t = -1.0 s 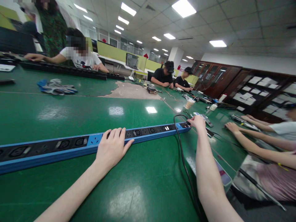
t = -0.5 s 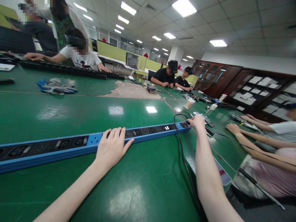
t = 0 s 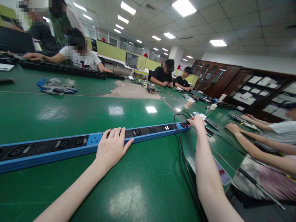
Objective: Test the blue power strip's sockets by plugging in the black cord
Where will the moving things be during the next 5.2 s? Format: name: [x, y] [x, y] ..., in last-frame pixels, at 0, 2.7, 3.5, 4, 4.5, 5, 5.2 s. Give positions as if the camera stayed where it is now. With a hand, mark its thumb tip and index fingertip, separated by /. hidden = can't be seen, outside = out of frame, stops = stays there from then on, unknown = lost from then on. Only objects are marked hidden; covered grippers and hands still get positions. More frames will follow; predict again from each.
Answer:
black power cord with plug: [181, 147] [181, 146] [180, 145] [156, 142] [152, 145] [143, 156] [123, 170]
left hand: [133, 140]/[126, 129] [132, 140]/[127, 128] [132, 140]/[127, 129] [130, 140]/[126, 127] [125, 143]/[127, 129] [76, 156]/[86, 140] [5, 170]/[26, 151]
right hand: [189, 120]/[191, 122] [187, 122]/[189, 122] [185, 115]/[187, 114] [168, 104]/[169, 102] [159, 101]/[162, 101] [141, 107]/[145, 102] [110, 108]/[116, 103]

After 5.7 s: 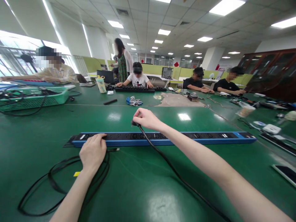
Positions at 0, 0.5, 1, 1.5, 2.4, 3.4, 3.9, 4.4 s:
black power cord with plug: [166, 158] [132, 167] [131, 171] [125, 177] [126, 177] [128, 178] stops
left hand: [104, 139]/[107, 135] [99, 140]/[103, 135] [97, 140]/[100, 136] [98, 140]/[100, 136] [101, 141]/[102, 137] [102, 142]/[103, 137] stops
right hand: [133, 120]/[135, 119] [106, 130]/[112, 129] [105, 131]/[110, 131] [102, 133]/[108, 134] [102, 137]/[107, 134] [99, 139]/[108, 135] [100, 138]/[109, 134] [102, 135]/[110, 134]

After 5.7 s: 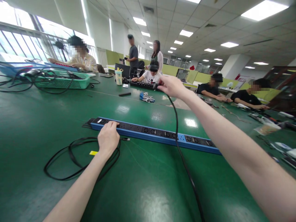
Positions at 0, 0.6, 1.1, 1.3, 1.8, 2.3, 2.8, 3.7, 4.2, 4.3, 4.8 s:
black power cord with plug: [177, 139] [168, 153] [165, 154] [163, 155] [159, 152] stops
right hand: [160, 87]/[160, 83] [133, 122]/[131, 123] [129, 124]/[129, 124] [129, 125]/[128, 125] [130, 123]/[129, 124] [129, 122]/[129, 124] [128, 126]/[129, 127] [127, 128]/[130, 128] [127, 126]/[130, 127] [128, 126]/[131, 127] [129, 124]/[131, 125]

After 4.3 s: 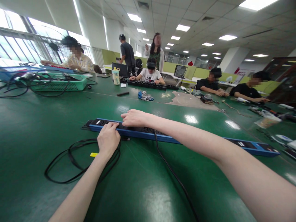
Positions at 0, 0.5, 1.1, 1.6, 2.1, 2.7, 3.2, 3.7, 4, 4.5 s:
black power cord with plug: [160, 152] [160, 153] [161, 151] [163, 153] [163, 153] [163, 153] stops
left hand: [116, 129]/[120, 123] [116, 130]/[121, 123] [116, 130]/[120, 123] [117, 130]/[120, 123] [126, 133]/[132, 123] [129, 134]/[133, 123] stops
right hand: [127, 126]/[130, 126] [127, 124]/[130, 125] [139, 118]/[141, 120] [138, 124]/[139, 125] [138, 124]/[139, 125] [139, 124]/[140, 125] [139, 127]/[139, 127] [135, 127]/[136, 127] stops

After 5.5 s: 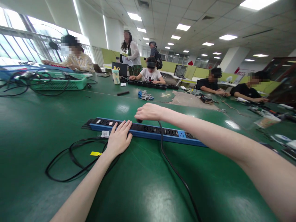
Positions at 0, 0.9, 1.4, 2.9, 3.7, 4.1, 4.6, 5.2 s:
black power cord with plug: [162, 150] [179, 162] [159, 167] [156, 165] [156, 165] [156, 163] [156, 164] [162, 159]
left hand: [130, 133]/[134, 122] [132, 133]/[135, 121] [133, 134]/[136, 122] [156, 129]/[157, 123] [156, 129]/[157, 125] stops
right hand: [141, 118]/[140, 118] [177, 118]/[179, 119] [163, 126]/[166, 127] [162, 127]/[162, 126] [162, 127]/[161, 125] [162, 127]/[162, 125] [162, 127]/[163, 124] [167, 120]/[168, 120]

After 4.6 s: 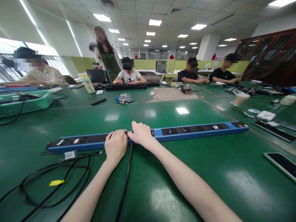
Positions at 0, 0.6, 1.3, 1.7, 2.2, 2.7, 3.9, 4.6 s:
black power cord with plug: [127, 175] [131, 168] [168, 167] [161, 168] [161, 173] [159, 172] [160, 171] [161, 170]
right hand: [132, 132]/[134, 129] [133, 124]/[136, 123] [162, 124]/[164, 125] [158, 129]/[159, 129] [158, 129]/[157, 128] [158, 129]/[157, 129] [157, 129]/[160, 130] [157, 130]/[161, 131]

